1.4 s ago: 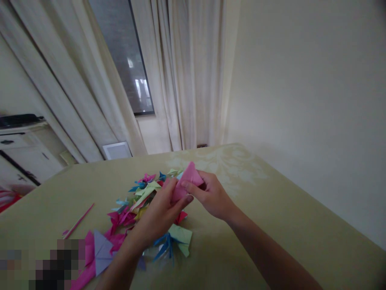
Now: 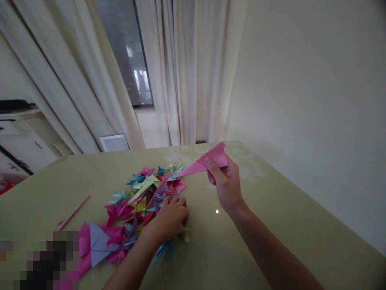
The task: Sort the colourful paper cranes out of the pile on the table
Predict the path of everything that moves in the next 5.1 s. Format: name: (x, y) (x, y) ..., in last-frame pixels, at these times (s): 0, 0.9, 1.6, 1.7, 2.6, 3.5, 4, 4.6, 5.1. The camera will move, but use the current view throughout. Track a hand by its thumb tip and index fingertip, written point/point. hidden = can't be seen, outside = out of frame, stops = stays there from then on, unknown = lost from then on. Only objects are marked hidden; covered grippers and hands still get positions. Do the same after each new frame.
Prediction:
pink folded paper triangle: (208, 160) (197, 176) (201, 171) (197, 165) (204, 177) (257, 247) stops
light green folded paper triangle: (186, 234) hidden (190, 165) (191, 165) (204, 169) (255, 255) stops
red paper crane: (180, 210) (180, 210) (180, 210) (180, 210) (180, 210) (199, 219) (204, 179) (221, 177) hidden
blue paper crane: (165, 249) (165, 249) (165, 249) (165, 249) (165, 249) (165, 249) (165, 249) (185, 228) (192, 192)
right hand: (206, 158)/(211, 170) (191, 175)/(185, 164) (189, 177)/(186, 159) (187, 179)/(185, 159) (212, 170)/(209, 171) (234, 219)/(230, 206) (210, 178)/(209, 178) (225, 178)/(225, 177) (202, 194)/(203, 192)

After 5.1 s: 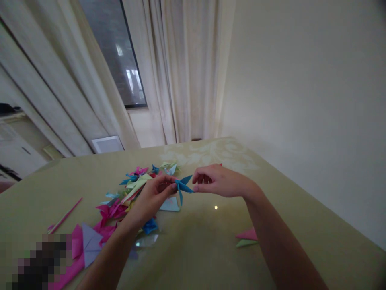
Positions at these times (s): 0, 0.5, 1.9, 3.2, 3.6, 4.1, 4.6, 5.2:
blue paper crane: (183, 186) (180, 178) (179, 183) (231, 167) (231, 173) stops
light blue folded paper triangle: (171, 205) (171, 205) (171, 205) (177, 189) (169, 178) (177, 175) (199, 173) (269, 215)
left hand: (180, 185)/(178, 185) (177, 180)/(175, 180) (173, 183)/(172, 178) (170, 190)/(172, 193) (170, 178)/(170, 179) (172, 178)/(171, 175) (164, 193)/(165, 196) (167, 186)/(170, 189)
right hand: (194, 187)/(195, 186) (188, 178)/(190, 181) (185, 182)/(186, 183) (235, 165)/(235, 164) (235, 165)/(234, 164) (180, 177)/(185, 181) (200, 170)/(201, 171) (278, 207)/(278, 193)

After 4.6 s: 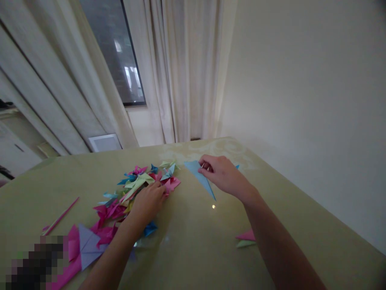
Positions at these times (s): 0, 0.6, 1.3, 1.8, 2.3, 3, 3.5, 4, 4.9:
light blue folded paper triangle: (200, 174) (270, 216) (264, 236) (277, 237) stops
pink paper crane: (166, 195) (166, 194) (173, 195) (177, 197) (200, 169) hidden hidden hidden (204, 174)
light blue paper crane: (169, 172) (169, 172) (169, 172) (169, 172) (169, 172) (198, 182) (199, 184) (196, 185) (243, 171)
pink folded paper triangle: (173, 184) (173, 184) hidden hidden (175, 182) (185, 203) (179, 189) (175, 184) (178, 182)
left hand: (163, 193)/(165, 196) (167, 186)/(169, 190) (169, 191)/(172, 194) (174, 189)/(177, 191) (166, 194)/(176, 186) (176, 214)/(188, 200) (170, 206)/(180, 194) (165, 192)/(170, 186) (181, 182)/(182, 185)
right hand: (200, 171)/(201, 171) (279, 209)/(279, 195) (270, 220)/(267, 224) (177, 195)/(174, 189) (200, 167)/(202, 169) (202, 168)/(202, 166) (198, 173)/(199, 172) (200, 179)/(197, 179) (246, 164)/(244, 164)

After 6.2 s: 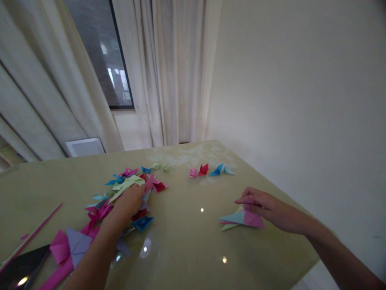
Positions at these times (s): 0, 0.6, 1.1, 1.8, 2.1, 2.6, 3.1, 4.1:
pink folded paper triangle: (253, 217) (223, 197) (223, 197) (223, 197) (223, 197) (223, 197) (223, 197) (252, 216)
purple paper crane: (145, 201) (146, 200) (162, 194) (190, 162) (208, 160) (210, 166) stops
pink folded paper triangle: hidden (156, 192) (156, 192) (161, 191) (160, 187) (177, 165) (224, 159) (259, 212)
left hand: (138, 200)/(144, 192) (142, 194)/(148, 187) (161, 183)/(161, 183) (151, 195)/(155, 190) (151, 194)/(153, 195) (168, 177)/(167, 185) (163, 197)/(167, 192) (228, 226)/(231, 220)
right hand: (243, 204)/(236, 206) (230, 199)/(219, 190) (160, 189)/(158, 182) (196, 159)/(195, 160) (213, 157)/(212, 157) (176, 171)/(176, 170) (228, 161)/(232, 163) (262, 209)/(260, 214)

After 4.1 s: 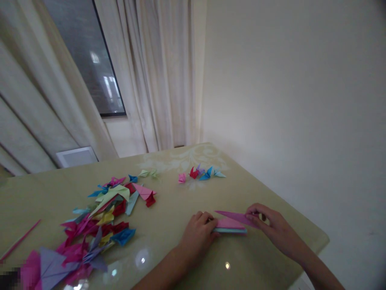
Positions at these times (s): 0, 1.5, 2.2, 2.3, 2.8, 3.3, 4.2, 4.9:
pink folded paper triangle: (240, 217) (199, 221) stops
small red paper crane: (151, 200) (155, 183) (191, 189) stops
light green paper pinwheel: (112, 196) (112, 196) (121, 179) (126, 176) (143, 178) (170, 160) (182, 151) (165, 165)
pink folded paper triangle: hidden hidden (112, 192) (112, 192) (113, 193) (114, 194) (103, 177) (120, 177)
left hand: (216, 233)/(219, 226) (143, 188)/(146, 178) (112, 179)/(112, 182) (118, 175)/(118, 180) (142, 182)/(143, 175) (108, 200)/(108, 197) (103, 182)/(102, 185) (120, 180)/(123, 184)
right hand: (247, 213)/(246, 218) (161, 177)/(160, 181) (181, 160)/(182, 165) (166, 165)/(167, 168) (143, 183)/(151, 154) (171, 161)/(171, 150) (179, 154)/(187, 136) (144, 159)/(146, 163)

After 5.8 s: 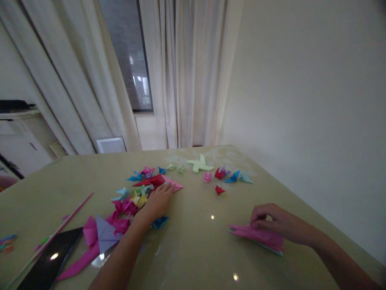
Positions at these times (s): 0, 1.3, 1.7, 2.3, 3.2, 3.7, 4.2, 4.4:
pink folded paper triangle: (261, 234) (240, 217) (240, 217) hidden hidden hidden hidden hidden
pink folded paper triangle: (173, 184) (195, 176) (226, 173) (246, 230) stops
light blue folded paper triangle: hidden hidden (167, 182) (171, 193) (213, 213) (227, 207) (258, 229) (258, 229)
left hand: (166, 198)/(175, 187) (186, 182)/(185, 191) (167, 196)/(168, 190) (165, 199)/(168, 194) (203, 206)/(205, 199) (192, 191)/(193, 184) (159, 189)/(164, 189) (161, 189)/(165, 190)
right hand: (250, 223)/(253, 231) (201, 173)/(197, 175) (228, 172)/(225, 175) (258, 211)/(258, 204) (213, 212)/(208, 201) (235, 209)/(233, 218) (261, 216)/(257, 214) (248, 202)/(245, 197)

